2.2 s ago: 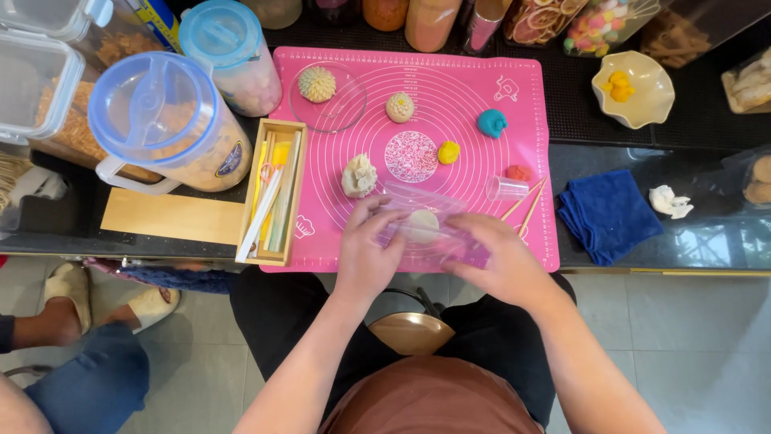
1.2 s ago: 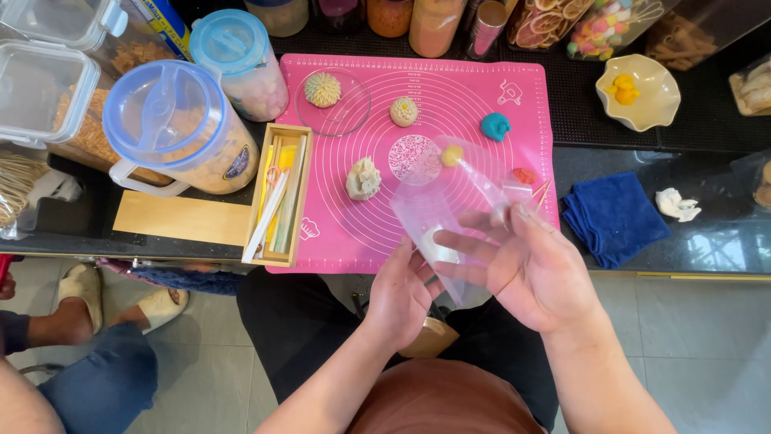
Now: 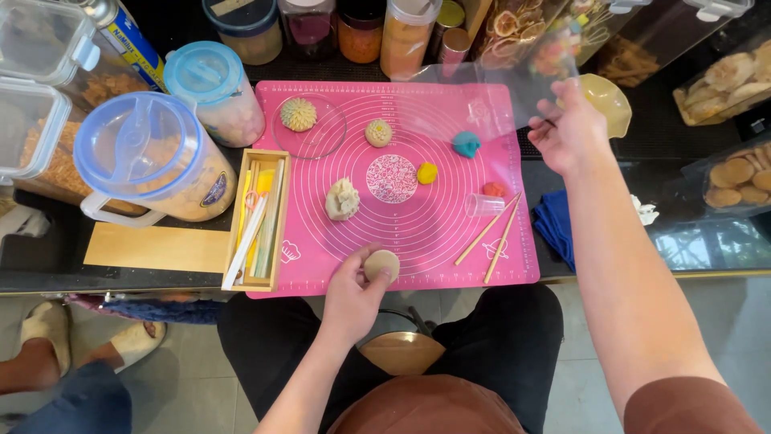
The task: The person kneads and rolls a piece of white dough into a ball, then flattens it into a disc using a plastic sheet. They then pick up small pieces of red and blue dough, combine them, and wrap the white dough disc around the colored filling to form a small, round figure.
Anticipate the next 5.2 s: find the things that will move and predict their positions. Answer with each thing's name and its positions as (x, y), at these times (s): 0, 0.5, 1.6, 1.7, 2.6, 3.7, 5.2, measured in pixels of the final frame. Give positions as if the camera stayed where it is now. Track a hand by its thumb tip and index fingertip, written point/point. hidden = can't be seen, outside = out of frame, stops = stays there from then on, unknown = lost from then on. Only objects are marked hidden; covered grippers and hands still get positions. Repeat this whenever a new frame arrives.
clear plastic sheet: (482, 99) (479, 115) stops
white dough disc: (382, 266) (406, 244) (397, 243) stops
red dough lump: (494, 189) (494, 189) (494, 189) (494, 189) (480, 173) (396, 282) hidden
left hand: (387, 271)/(381, 247) (405, 252)/(408, 229) (387, 233)/(391, 217) (388, 234)/(391, 218) (391, 240)/(390, 228) (407, 287)/(404, 268) (405, 205)/(404, 197)
right hand: (564, 86)/(557, 90) (502, 182)/(507, 179) (506, 183)/(506, 175) (502, 209)/(499, 204) (466, 184)/(486, 175) (407, 300)/(398, 274) (464, 257)/(457, 237)

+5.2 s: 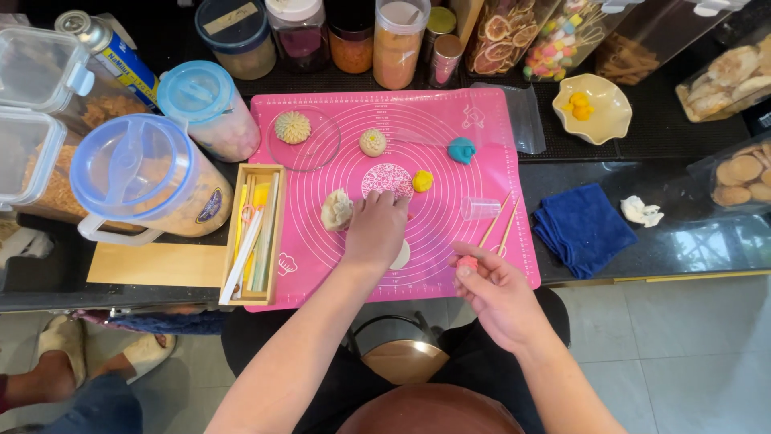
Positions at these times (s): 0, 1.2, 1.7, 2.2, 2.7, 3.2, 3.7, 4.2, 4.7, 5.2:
tapered red dough piece: (467, 264) hidden hidden hidden hidden hidden hidden (403, 290) (424, 256) (437, 238)
left hand: (404, 215)/(403, 207) (365, 248)/(410, 217) (349, 261)/(387, 218) (378, 263)/(411, 233) (348, 265)/(394, 223) (333, 268)/(357, 215) (349, 278)/(388, 215) (356, 244)/(408, 218) (363, 249)/(393, 231) (339, 292)/(344, 280)
right hand: (463, 268)/(456, 246) (327, 322)/(310, 249) (363, 316)/(350, 245) (393, 306)/(373, 234) (353, 330)/(348, 249) (369, 333)/(357, 249) (432, 286)/(417, 226) (475, 253)/(447, 226) (418, 266)/(419, 249) (471, 177)/(474, 175)

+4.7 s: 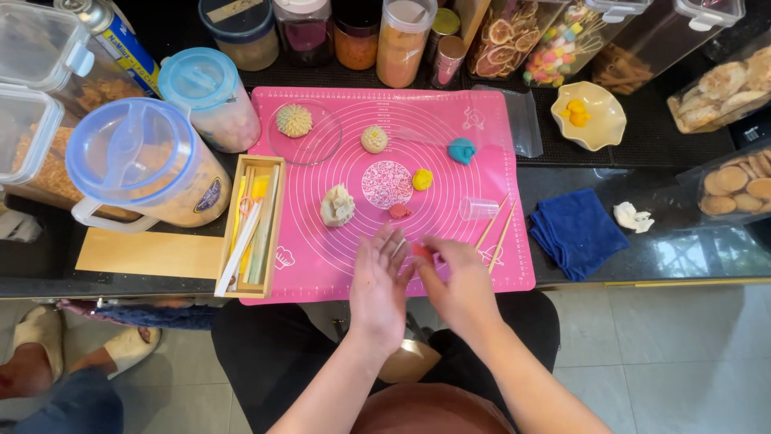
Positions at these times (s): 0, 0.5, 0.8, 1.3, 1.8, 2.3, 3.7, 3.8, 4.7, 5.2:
tapered red dough piece: (420, 251) (435, 234) stops
blue dough lump: (461, 149) (461, 149) (461, 148) (491, 168) (455, 275) (456, 284) (484, 188) (492, 202) (465, 170) (464, 169)
tapered blue dough piece: hidden hidden hidden hidden hidden hidden (523, 226) (518, 214) (526, 263) (524, 290)
left hand: (363, 241)/(392, 225) (336, 283)/(341, 272) (325, 294)/(325, 280) (372, 293)/(371, 274) (456, 278)/(449, 255) (449, 283)/(452, 272) (483, 204)/(497, 174) (490, 218)/(505, 190) (464, 179)/(471, 161) (480, 219)/(491, 194)
right hand: (417, 260)/(418, 243) (470, 174)/(472, 173) (445, 158)/(474, 135) (477, 185)/(497, 152) (458, 288)/(447, 263) (470, 286)/(464, 275) (514, 228)/(516, 215) (507, 217)/(516, 200) (535, 251)/(520, 245) (537, 274)/(516, 271)

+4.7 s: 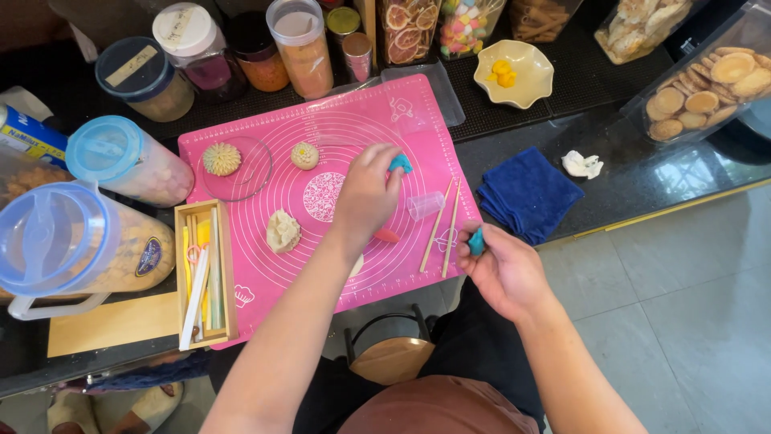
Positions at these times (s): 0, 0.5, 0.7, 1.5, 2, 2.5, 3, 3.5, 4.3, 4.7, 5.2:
tapered blue dough piece: (476, 242) (480, 270) (494, 272) (412, 274) (407, 310) (403, 350) (397, 395) hidden hidden hidden (377, 371)
small clear plastic cup: (424, 205) (435, 194) (433, 188) (410, 208) stops
left hand: (398, 174)/(400, 154) (431, 207)/(435, 179) (430, 206)/(435, 173) (377, 251)/(401, 238) (337, 291)/(369, 262) (340, 349)/(362, 296) (359, 325)/(396, 289) (337, 344)/(364, 285) (339, 356)/(364, 294) (335, 342)/(348, 288) (308, 323)/(357, 271)
right hand: (482, 229)/(465, 226) (489, 250)/(468, 253) (493, 281)/(477, 262) (422, 277)/(402, 259) (348, 334)/(335, 277) outside/(319, 375) (394, 382)/(368, 323) outside/(316, 379) outside/(324, 367) (384, 389)/(359, 318) (427, 313)/(400, 267)

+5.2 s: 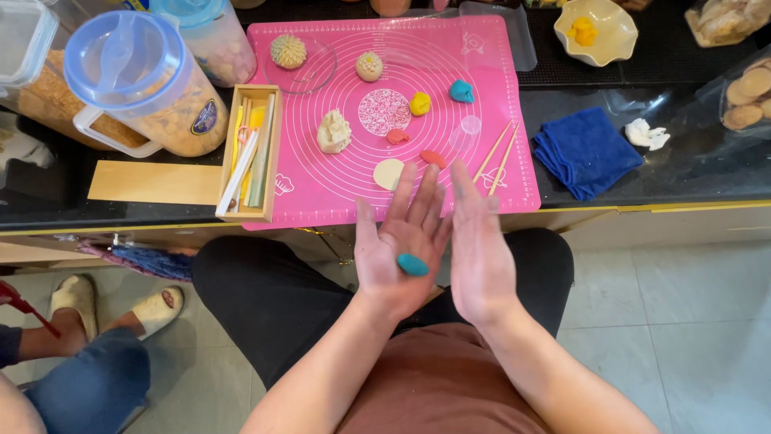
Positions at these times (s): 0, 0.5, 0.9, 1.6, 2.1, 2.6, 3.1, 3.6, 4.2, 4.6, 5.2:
tapered red dough piece: (432, 158) (432, 158) (432, 158) (432, 158) (416, 187) (397, 220) (399, 240) (403, 232) (403, 234) (394, 228) (409, 235)
tapered blue dough piece: (412, 264) (412, 260) (412, 258) (465, 238) (494, 252) (478, 234) (440, 156) (458, 192) (437, 169) stops
left hand: (357, 200)/(412, 165) (381, 225)/(414, 183) (370, 210)/(422, 190) (444, 197)/(441, 179) (434, 163)/(440, 163) (387, 210)/(405, 201) (393, 227)/(393, 218) (409, 234)/(401, 213) (409, 241)/(400, 215) (388, 231)/(385, 209) (410, 239)/(405, 219)
right hand: (484, 202)/(459, 165) (461, 205)/(441, 163) (466, 199)/(441, 166) (473, 233)/(454, 218) (497, 246)/(472, 234) (476, 219)/(454, 215) (433, 159)/(430, 150) (454, 190)/(449, 171) (434, 176)/(433, 160) (416, 227)/(415, 212) (414, 245)/(413, 225)

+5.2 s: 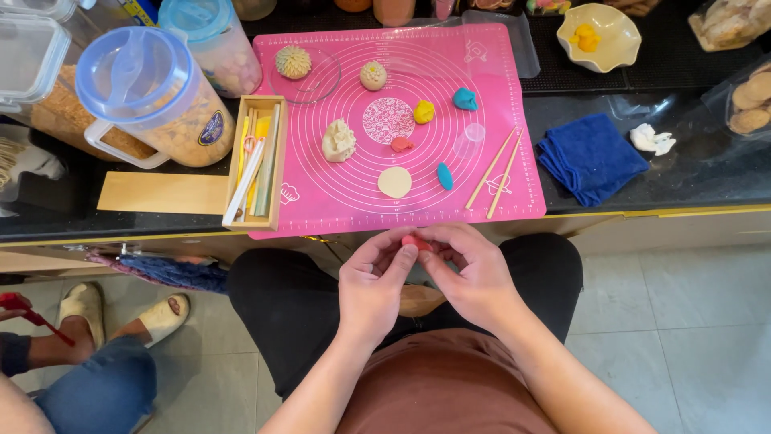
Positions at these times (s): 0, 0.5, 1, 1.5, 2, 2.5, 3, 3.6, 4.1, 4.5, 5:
tapered red dough piece: (416, 244) (423, 250) (420, 259) (394, 240) (392, 239) (416, 248) (428, 256) stops
tapered blue dough piece: (445, 176) (445, 176) (445, 176) (443, 175) (433, 181) (450, 235) (452, 242) (452, 247) (449, 246) (450, 249) (444, 250)
left hand: (416, 248)/(411, 228) (415, 250)/(412, 233) (416, 261)/(419, 240) (390, 240)/(389, 221) (397, 246)/(384, 222) (422, 262)/(409, 229) (440, 277)/(427, 233) (441, 277)/(429, 234) (439, 277)/(427, 235) (441, 278)/(427, 235) (446, 279)/(434, 237)
right hand: (421, 254)/(419, 234) (422, 265)/(422, 238) (423, 271)/(419, 248) (444, 188)/(452, 176) (432, 187)/(432, 170) (461, 236)/(445, 210) (450, 255)/(447, 216) (457, 253)/(449, 223) (460, 250)/(448, 221) (458, 252)/(446, 226) (453, 260)/(447, 221)

